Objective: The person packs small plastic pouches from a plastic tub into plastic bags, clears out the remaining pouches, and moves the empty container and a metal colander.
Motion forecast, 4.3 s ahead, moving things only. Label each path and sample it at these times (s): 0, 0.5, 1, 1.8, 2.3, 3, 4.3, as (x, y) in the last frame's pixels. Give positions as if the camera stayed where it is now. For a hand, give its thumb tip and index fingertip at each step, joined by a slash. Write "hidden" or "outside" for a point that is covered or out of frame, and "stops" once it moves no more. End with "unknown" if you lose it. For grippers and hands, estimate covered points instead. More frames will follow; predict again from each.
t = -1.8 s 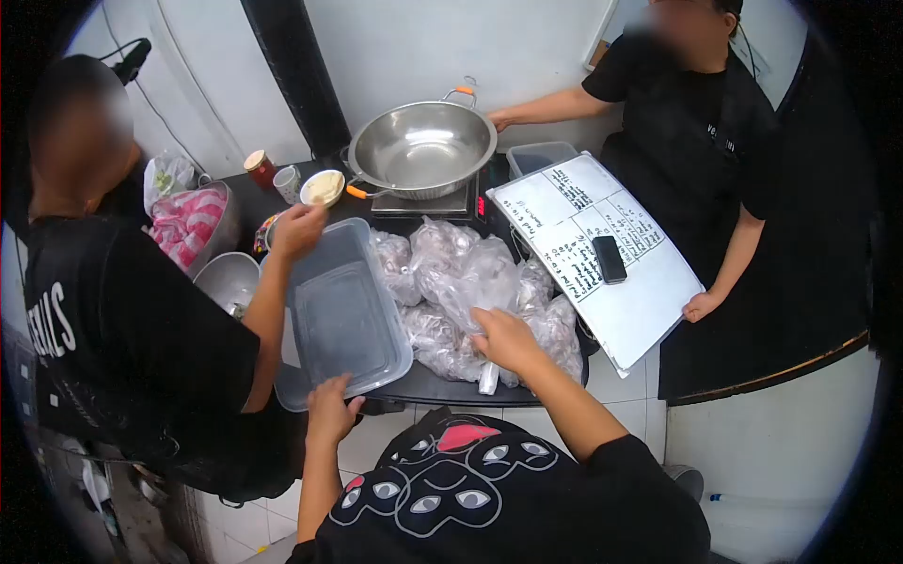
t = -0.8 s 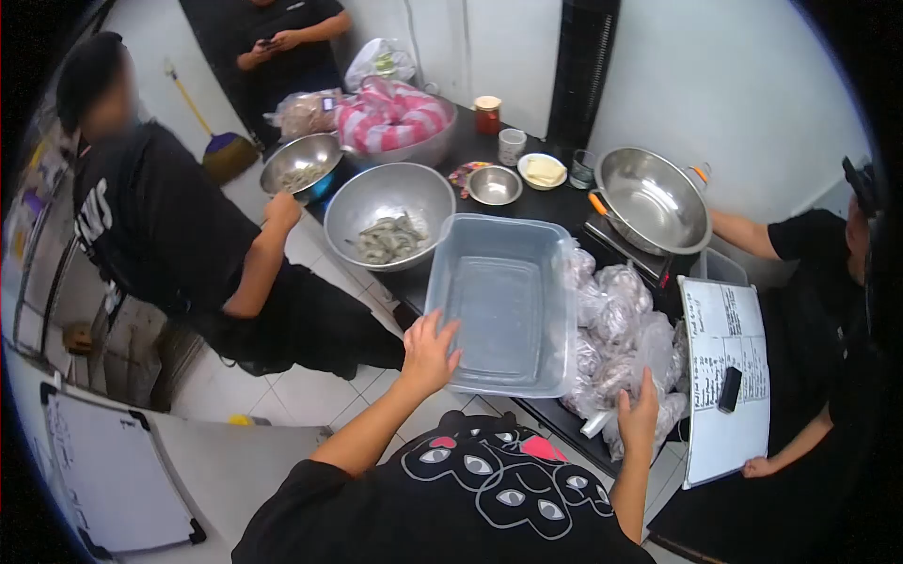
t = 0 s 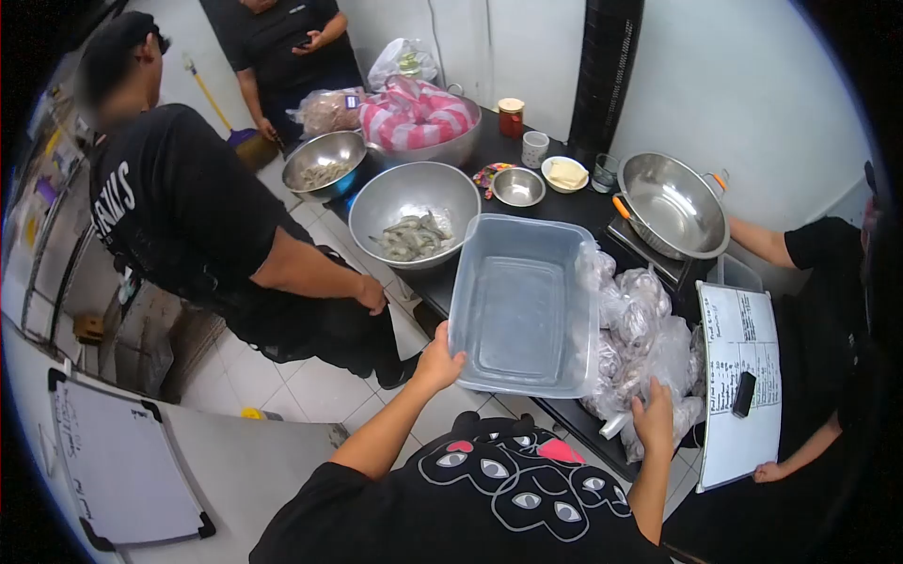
steel colander with orange handles: (672, 206) (672, 206) (672, 206) (672, 206) (672, 206) (672, 206) (697, 350)
left hand: (462, 355)/(445, 323) (465, 358)/(457, 335) (463, 358)/(458, 337) (471, 352)/(469, 332) (469, 347)/(465, 325) (469, 346)/(467, 325) (478, 355)/(472, 334)
right hand: (636, 403)/(655, 378) (642, 400)/(660, 380) (642, 397)/(661, 378) (658, 380)/(675, 364) (648, 379)/(666, 362) (641, 385)/(657, 370) (644, 396)/(656, 390)

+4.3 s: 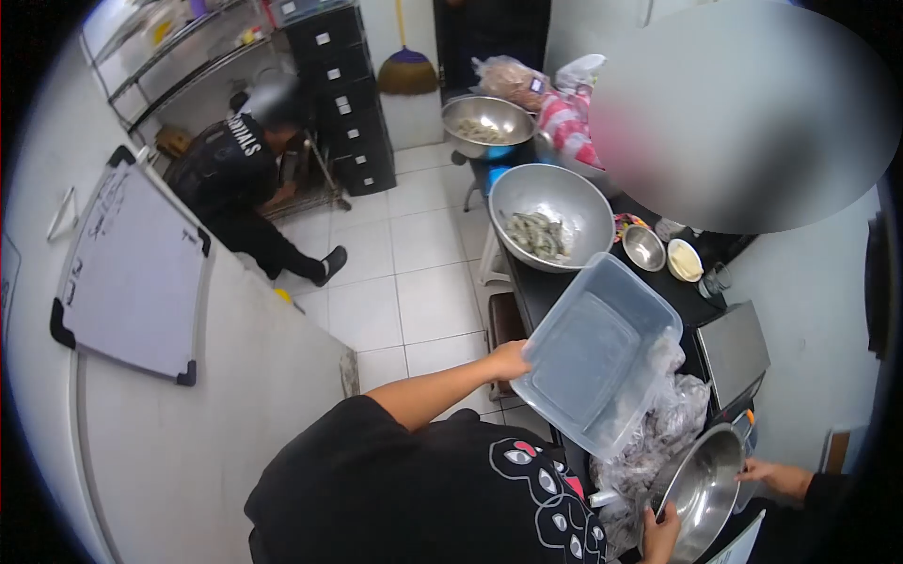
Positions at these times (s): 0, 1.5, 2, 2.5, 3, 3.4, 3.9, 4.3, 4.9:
large clear plastic tub: (598, 354) (597, 353) (593, 356) (602, 363) (600, 363) (599, 363) (594, 355) (599, 356) (594, 372)
left hand: (531, 370)/(537, 347) (527, 369)/(528, 343) (525, 368)/(527, 346) (524, 371)/(528, 344) (521, 368)/(525, 346) (517, 367)/(523, 345) (516, 369)/(517, 346) (522, 370)/(523, 345) (519, 371)/(527, 353)
right hand: (648, 506)/(657, 508) (668, 522)/(688, 513) (681, 510)/(697, 497) (676, 522)/(694, 514) (678, 519)/(693, 511) (708, 504)/(719, 506) (702, 489)/(710, 487) (691, 510)/(700, 508) (686, 521)/(695, 519)

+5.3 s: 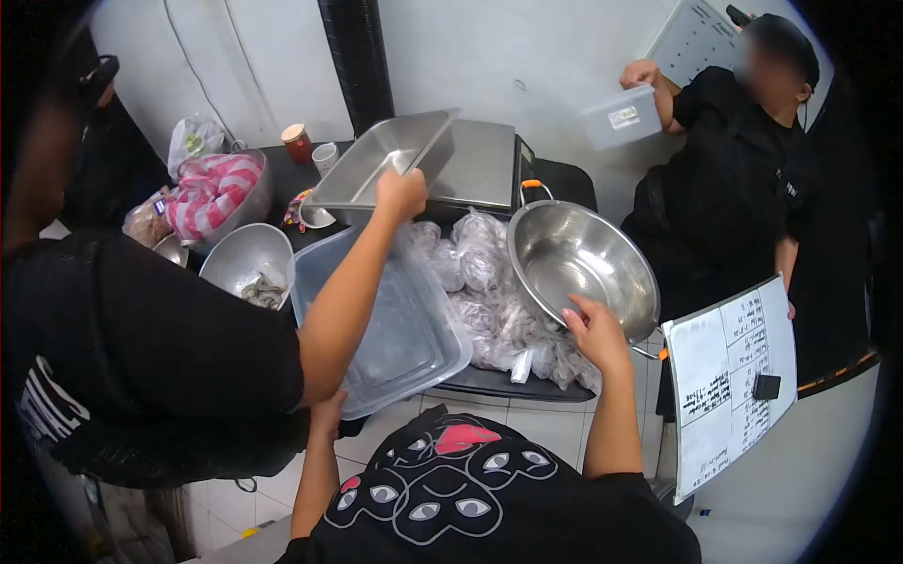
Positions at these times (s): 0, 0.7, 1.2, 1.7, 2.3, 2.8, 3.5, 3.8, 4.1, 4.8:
large clear plastic tub: (387, 321) (385, 315) (397, 326) (389, 316) (381, 315) (375, 321) (357, 231) (359, 221) (362, 197) (344, 262)
steel colander with orange handles: (583, 272) (582, 270) (583, 275) (581, 288) (577, 288) (578, 287) (584, 275) (584, 272) (582, 273) (594, 297)
left hand: (344, 393)/(333, 375) (346, 395)/(333, 377) (349, 391)/(339, 374) (320, 266)/(329, 253) (355, 394)/(341, 375) (345, 402)/(335, 393) (313, 338)/(300, 330) (310, 326)/(296, 323) (316, 296)/(301, 289) (295, 373)/(278, 367)
right hand: (569, 314)/(578, 299) (567, 306)/(573, 291) (566, 313)/(573, 298) (562, 328)/(571, 310) (565, 327)/(570, 309) (576, 329)/(581, 309) (578, 307)/(583, 285) (587, 307)/(591, 286) (581, 303)/(585, 282) (528, 390)/(515, 367)

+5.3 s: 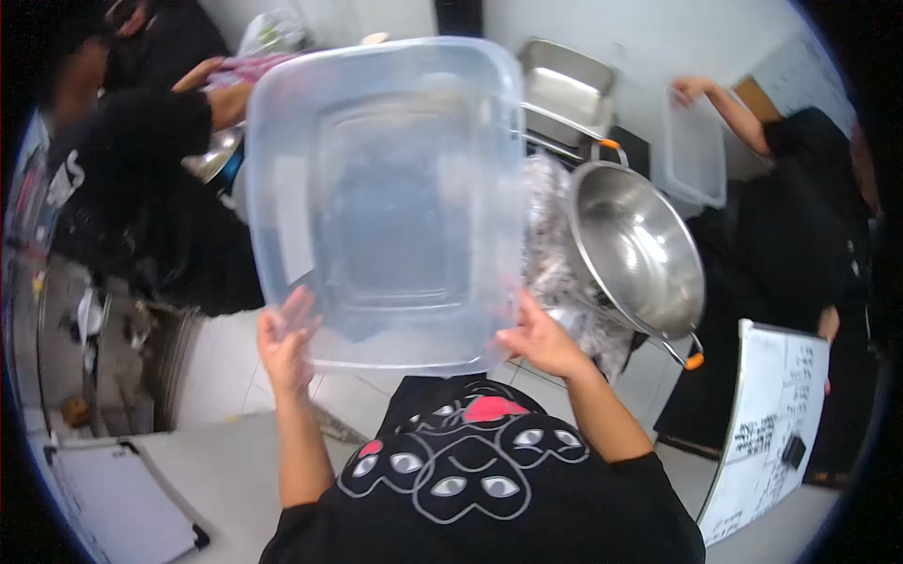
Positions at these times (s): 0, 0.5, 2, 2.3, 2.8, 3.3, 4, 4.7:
large clear plastic tub: (387, 207) (400, 257) (342, 331) (316, 368) (323, 400) (342, 394) (351, 392) (350, 436)
steel colander with orange handles: (636, 250) (636, 250) (636, 250) (636, 250) (636, 250) (636, 250) (479, 272) (521, 396)
small clear plastic container: (691, 148) (691, 148) (344, 330) (321, 371) (330, 406) (341, 409) (347, 406) hidden
left hand: (304, 330)/(284, 324) (303, 361)/(287, 346) (331, 403)/(314, 402) (325, 426)/(312, 430) (321, 453)/(314, 453) (329, 449)/(319, 446) (331, 442)/(323, 439) (333, 467)/(327, 469)
right hand: (499, 338)/(511, 283) (497, 360)/(494, 327) (435, 412)/(437, 372) (396, 430)/(390, 398) (388, 406)/(384, 378) (523, 388)/(513, 385) (554, 376)/(550, 353) (607, 407)/(599, 366)

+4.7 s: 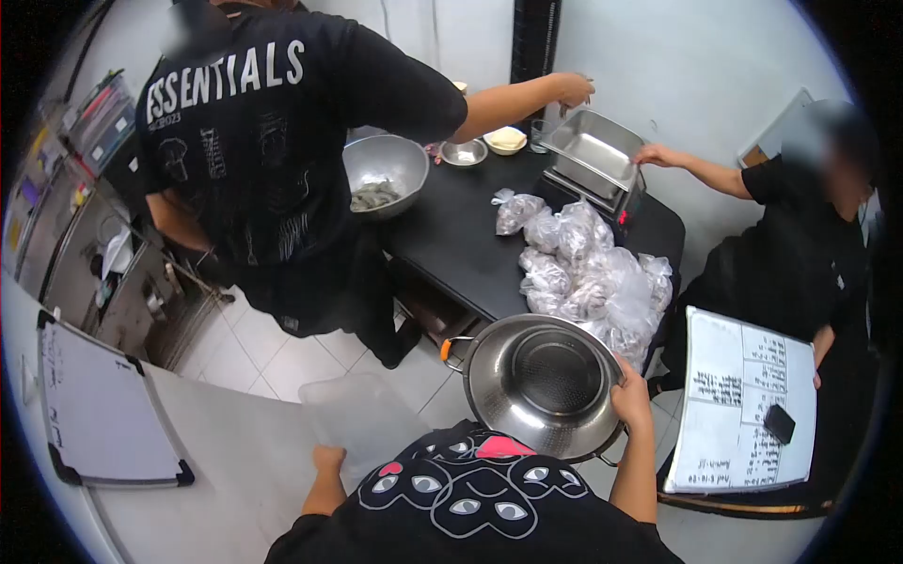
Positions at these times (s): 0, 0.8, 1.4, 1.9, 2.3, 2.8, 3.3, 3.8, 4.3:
large clear plastic tub: (364, 426) (360, 410) (367, 406) (373, 399) (367, 409) (365, 414) (372, 409) stops
steel colander with orange handles: (545, 388) (588, 457) (561, 525) (570, 501) (572, 485) (575, 472) (577, 477) stops
left hand: (339, 452)/(332, 454) (336, 439)/(329, 442) (340, 429)/(333, 430) (350, 426)/(338, 422) (346, 438)/(335, 435) (347, 445)/(336, 445) (353, 439)/(339, 438) stops
right hand: (621, 391)/(616, 355) (648, 467)/(653, 443) (582, 540)/(589, 536) (591, 510)/(598, 504) (592, 487)/(597, 481) (594, 473)/(598, 467) (594, 482)/(599, 475) (594, 489)/(599, 482) (592, 489)/(597, 481)

